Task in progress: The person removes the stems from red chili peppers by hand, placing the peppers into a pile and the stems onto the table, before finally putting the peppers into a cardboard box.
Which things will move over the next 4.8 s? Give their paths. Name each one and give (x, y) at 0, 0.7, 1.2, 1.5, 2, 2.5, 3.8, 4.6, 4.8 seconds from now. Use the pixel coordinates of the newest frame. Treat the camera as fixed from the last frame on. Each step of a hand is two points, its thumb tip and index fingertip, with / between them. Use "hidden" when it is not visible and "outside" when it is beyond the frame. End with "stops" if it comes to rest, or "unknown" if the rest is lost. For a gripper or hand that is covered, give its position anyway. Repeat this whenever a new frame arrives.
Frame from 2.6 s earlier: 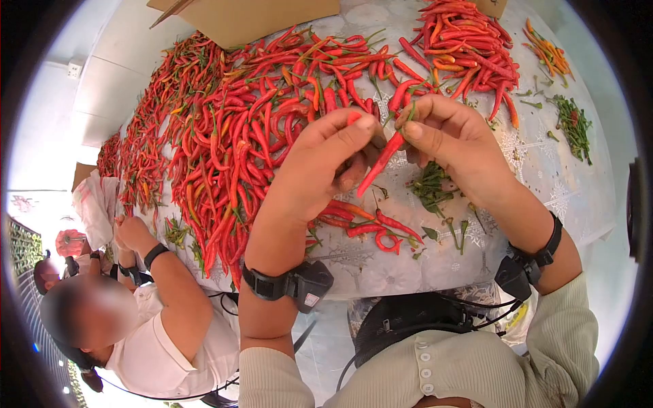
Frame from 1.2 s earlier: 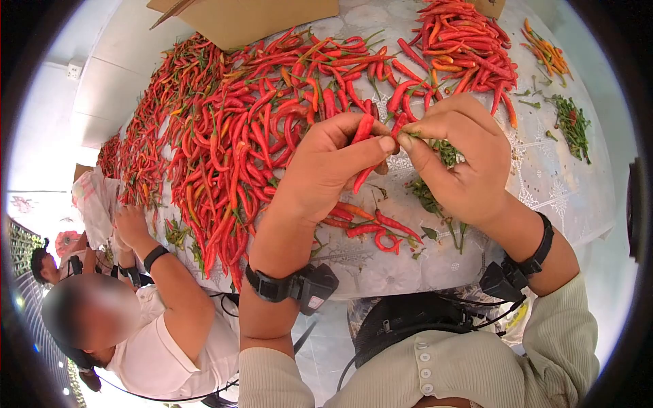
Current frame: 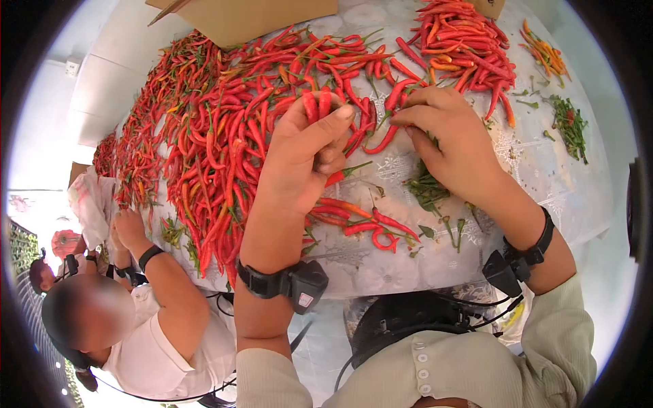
bunch of red chili peppers: (317, 107) (300, 103) (292, 105) (269, 107) (270, 103) (287, 101) (353, 128) stops
red chili pepper: (383, 142) (375, 121) hidden hidden hidden hidden hidden hidden hidden
red chili pepper: (396, 224) (396, 224) (396, 224) (396, 224) (396, 224) (396, 224) (380, 135) (381, 153) (380, 149)
left hand: (337, 106)/(339, 103) (317, 93)/(328, 106) (316, 94)/(307, 114) (290, 89)/(285, 109) (295, 90)/(291, 115) (308, 89)/(311, 108) (386, 139)/(379, 129) (381, 150)/(381, 136) (378, 145)/(380, 134)

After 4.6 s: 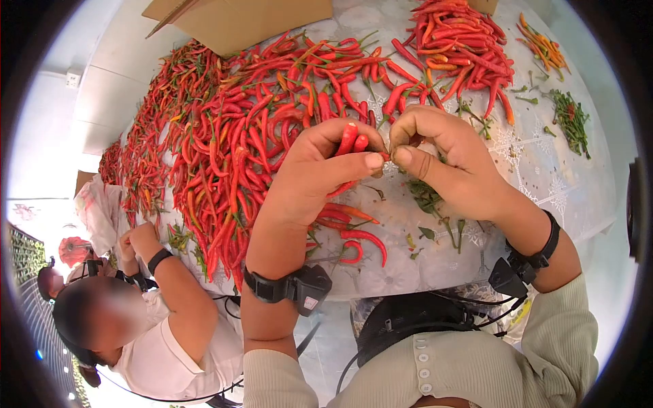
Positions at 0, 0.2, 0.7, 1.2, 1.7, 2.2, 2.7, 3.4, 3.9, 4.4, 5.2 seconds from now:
bunch of red chili peppers: (351, 141) (351, 138) (312, 118) (304, 119) (246, 124) (325, 124) (324, 122) (345, 137) (347, 141) (349, 138) (354, 133)
orange-red chili pepper: (354, 212) (354, 212) (354, 212) (348, 206) (370, 122) (369, 114) (360, 153) (368, 148) (371, 151) (373, 147) (376, 138)
left hand: (375, 156)/(376, 141) (372, 152)/(375, 140) (325, 111)/(330, 103) (320, 110)/(321, 109) (253, 99)/(252, 109) (357, 122)/(356, 119) (350, 122)/(361, 122) (373, 145)/(375, 140) (379, 153)/(377, 144) (380, 145)/(378, 140) (387, 137)/(380, 133)
right hand: (399, 156)/(399, 148) (403, 145)/(403, 142) (388, 204)/(372, 199) (391, 208)/(381, 194) (401, 139)/(401, 124) (400, 133)/(402, 121) (392, 160)/(385, 139) (401, 149)/(399, 132) (401, 150)/(401, 138) (404, 149)/(407, 139) (406, 140)/(415, 129)

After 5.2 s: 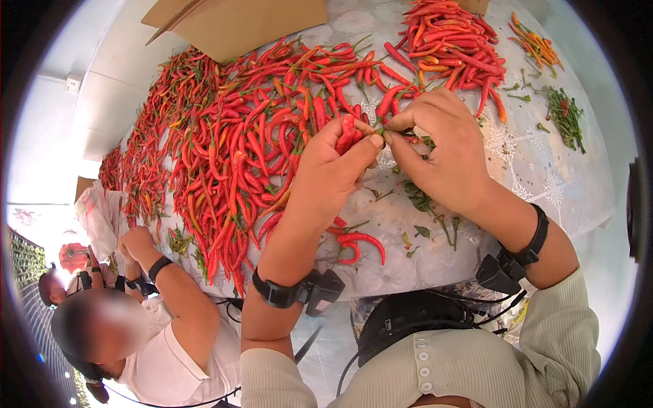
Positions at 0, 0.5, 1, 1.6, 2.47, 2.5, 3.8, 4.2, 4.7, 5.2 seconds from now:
bunch of red chili peppers: (347, 135) (348, 135) (332, 130) (282, 138) (294, 126) (296, 125) (302, 132) (325, 133) (328, 143) (329, 146)
orange-red chili pepper: (368, 139) (373, 133) (355, 125) hidden hidden hidden hidden hidden hidden hidden
curved red chili pepper: (366, 239) (366, 239) (366, 239) (359, 238) (364, 164) (365, 164) (320, 136) (338, 148) (348, 176) (349, 185)
slim orange-red chili pepper: hidden hidden hidden hidden (349, 207) (349, 207) (356, 209) (356, 169) (341, 177) (338, 182)
left hand: (379, 137)/(373, 134) (381, 134)/(372, 125) (343, 118)/(354, 115) (296, 110)/(301, 109) (321, 113)/(320, 112) (321, 112)/(320, 110) (339, 124)/(321, 114) (360, 125)/(349, 121) (372, 143)/(362, 132) (373, 152)/(367, 138)
right hand: (398, 139)/(406, 129) (400, 131)/(410, 124) (406, 126)/(409, 111) (368, 244)/(360, 222) (384, 169)/(378, 156) (385, 166)/(380, 153) (377, 192)/(369, 181) (388, 157)/(383, 142) (391, 143)/(391, 132) (387, 143)/(386, 140)

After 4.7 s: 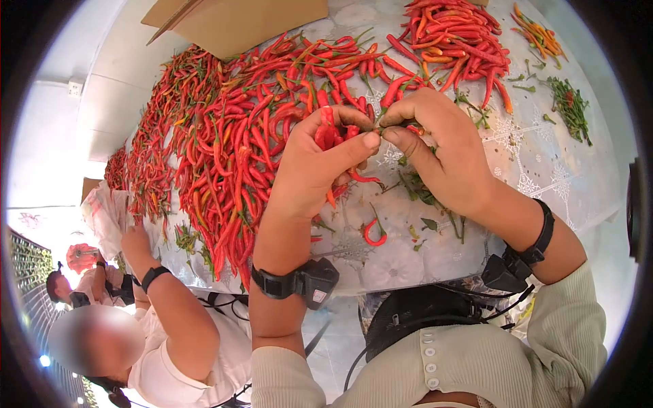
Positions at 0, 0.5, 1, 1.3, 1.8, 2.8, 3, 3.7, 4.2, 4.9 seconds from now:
bunch of red chili peppers: (332, 135) (333, 138) (336, 141) (336, 140) (302, 141) (290, 144) (306, 140) (328, 143) (331, 144) (335, 147)
curved red chili pepper: (353, 168) (353, 178) (354, 183) (352, 184) (318, 167) (292, 153) (316, 166) hidden hidden hidden
slim orange-red chili pepper: (345, 168) (342, 174) (343, 175) (342, 175) (301, 167) (288, 170) (303, 177) hidden hidden hidden
orange-red chili pepper: hidden hidden hidden hidden hidden (356, 165) (363, 157) (367, 171) (363, 185) (367, 189)
left hand: (377, 134)/(366, 123) (377, 143)/(371, 129) (378, 147)/(372, 134) (371, 142)/(371, 132) (301, 105)/(318, 98) (285, 99)/(295, 98) (325, 114)/(325, 107) (373, 144)/(375, 130) (378, 151)/(376, 137) (382, 163)/(377, 142)
right hand: (395, 133)/(395, 123) (391, 134)/(391, 131) (393, 134)/(389, 137) (392, 127)/(385, 136) (413, 106)/(410, 107) (386, 147)/(393, 135) (391, 141)/(400, 128) (389, 123)/(390, 122) (388, 131)/(393, 137) (387, 127)/(391, 146)

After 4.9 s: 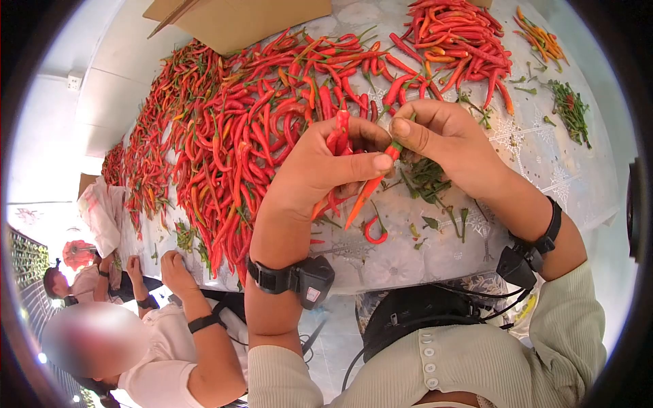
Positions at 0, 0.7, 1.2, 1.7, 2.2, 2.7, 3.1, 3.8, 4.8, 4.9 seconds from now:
bunch of red chili peppers: (339, 143) (340, 145) (338, 143) (202, 112) hidden (210, 131) (262, 155) (310, 130) (307, 143) (306, 144)
orange-red chili pepper: (370, 186) (371, 190) (371, 182) (249, 68) hidden hidden hidden hidden hidden hidden
red chili pepper: (361, 140) (361, 140) (361, 140) (361, 140) (361, 140) (361, 140) (361, 140) (375, 98) (311, 136) (312, 136)
curved red chili pepper: hidden hidden hidden hidden hidden hidden (396, 87) (396, 87) (398, 117) (399, 118)
left hand: (387, 159)/(381, 138) (386, 166)/(379, 145) (386, 163)/(380, 143) (260, 75)/(239, 61) unknown
right hand: (393, 124)/(395, 143) (397, 121)/(393, 149) (403, 105)/(396, 137) (406, 125)/(412, 121) (406, 143)/(415, 135) (410, 145)/(417, 141) (405, 138)/(405, 127) (407, 124)/(411, 113) (417, 113)/(400, 102) (418, 114)/(402, 104)

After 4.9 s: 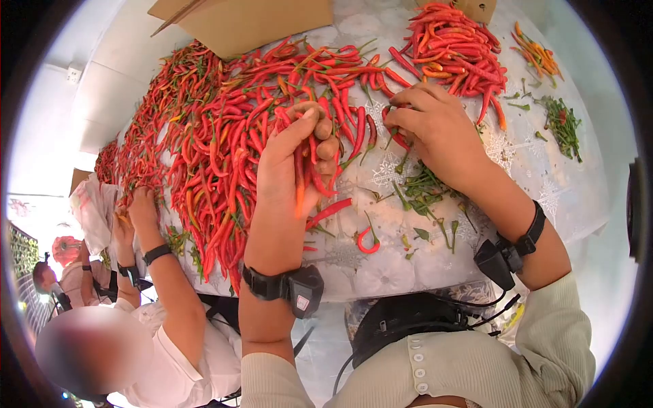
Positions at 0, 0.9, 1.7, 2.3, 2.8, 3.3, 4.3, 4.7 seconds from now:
bunch of red chili peppers: (305, 155) (336, 148) (342, 150) (300, 149) (313, 145) (340, 143) (346, 152) (348, 153)
curved red chili pepper: (395, 133) (367, 181) (366, 184) (311, 152) hidden hidden hidden hidden
red chili pepper: hidden hidden (393, 128) (393, 128) (382, 136) (373, 149) (374, 167) (377, 169)
left hand: (309, 113)/(308, 113) (380, 154)/(372, 138) (387, 159)/(377, 144) (297, 113)/(316, 112) (340, 135)/(335, 121) (375, 163)/(363, 138) (386, 168)/(376, 146) (384, 172)/(378, 149)
right hand: (413, 129)/(399, 119) (397, 134)/(392, 132) (404, 142)/(407, 136) (417, 122)/(423, 116) (401, 133)/(396, 117) (393, 151)/(396, 136) (395, 152)/(396, 151) (397, 145)/(393, 152)

